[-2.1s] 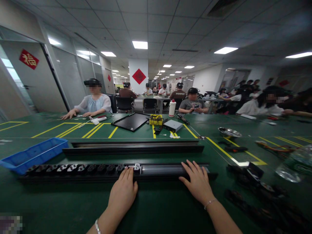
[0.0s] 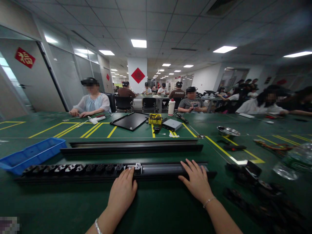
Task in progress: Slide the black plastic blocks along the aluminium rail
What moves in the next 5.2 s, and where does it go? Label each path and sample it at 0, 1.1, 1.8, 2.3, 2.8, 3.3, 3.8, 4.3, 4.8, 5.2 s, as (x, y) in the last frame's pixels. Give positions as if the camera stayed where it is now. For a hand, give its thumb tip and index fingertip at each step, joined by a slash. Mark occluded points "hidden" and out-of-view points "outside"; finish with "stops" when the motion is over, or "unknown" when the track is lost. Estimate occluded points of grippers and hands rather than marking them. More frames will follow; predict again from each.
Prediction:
black plastic block: (138, 167) (139, 167) (140, 167) (141, 167) (142, 167) stops
left hand: (133, 179)/(134, 168) (134, 179)/(135, 168) (134, 179)/(136, 167) (134, 179)/(137, 167) (134, 179)/(137, 168) (136, 180)/(138, 168) stops

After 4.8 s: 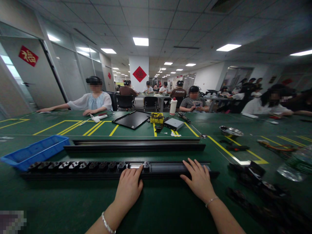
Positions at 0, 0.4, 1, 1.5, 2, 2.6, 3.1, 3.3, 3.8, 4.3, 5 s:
left hand: (139, 179)/(143, 166) (139, 178)/(142, 166) (139, 178)/(143, 166) (141, 181)/(143, 168) (140, 182)/(144, 167) (141, 182)/(144, 168) (141, 182)/(144, 167) (141, 182)/(145, 167) (145, 178)/(144, 161) (151, 177)/(147, 159) (153, 176)/(147, 158)
right hand: (182, 174)/(184, 161) (182, 174)/(183, 161) (182, 175)/(184, 162) (180, 179)/(176, 165) (181, 179)/(176, 166) (170, 180)/(167, 168) (169, 180)/(166, 168) (169, 180)/(165, 168) (175, 169)/(172, 164) stops

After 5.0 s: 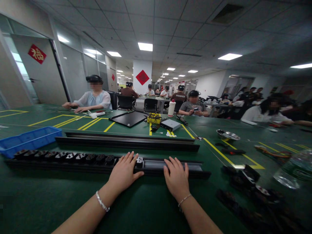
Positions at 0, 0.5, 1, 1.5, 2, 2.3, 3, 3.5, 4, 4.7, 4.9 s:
black plastic block: (139, 161) (140, 161) (141, 162) (143, 162) (144, 162) (145, 162) (145, 162) (146, 162) stops
left hand: (142, 172)/(138, 154) (141, 173)/(137, 157) (140, 173)/(138, 158) (141, 173)/(139, 158) (140, 173)/(140, 161) (140, 173)/(140, 161) (137, 175)/(141, 161) stops

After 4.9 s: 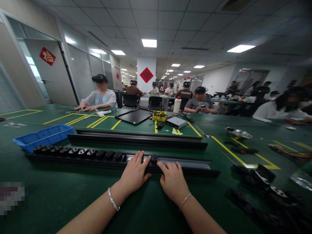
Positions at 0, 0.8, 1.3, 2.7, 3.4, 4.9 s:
black plastic block: (154, 159) (157, 159) (159, 159) (161, 159) (162, 159) (165, 160)

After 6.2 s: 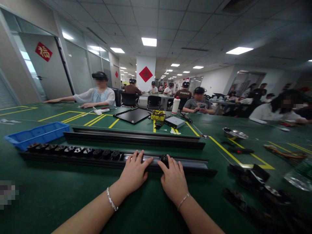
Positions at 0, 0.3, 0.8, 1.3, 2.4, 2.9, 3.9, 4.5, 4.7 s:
black plastic block: (164, 159) (165, 159) (166, 159) (168, 160) (173, 161) stops
right hand: (165, 174)/(158, 162) (165, 174)/(158, 162) (165, 174)/(160, 162) (167, 173)/(162, 162) (171, 160)/(176, 150) (170, 160)/(172, 156) stops

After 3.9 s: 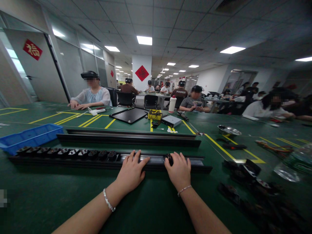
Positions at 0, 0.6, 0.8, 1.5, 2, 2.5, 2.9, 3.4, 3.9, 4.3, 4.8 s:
right hand: (168, 159)/(170, 155) (167, 159)/(169, 154) (168, 159)/(170, 154) (169, 159)/(171, 154) (170, 159)/(173, 154) (170, 158)/(172, 153) (171, 159)/(173, 152) (172, 159)/(176, 151) (171, 159)/(178, 153) stops

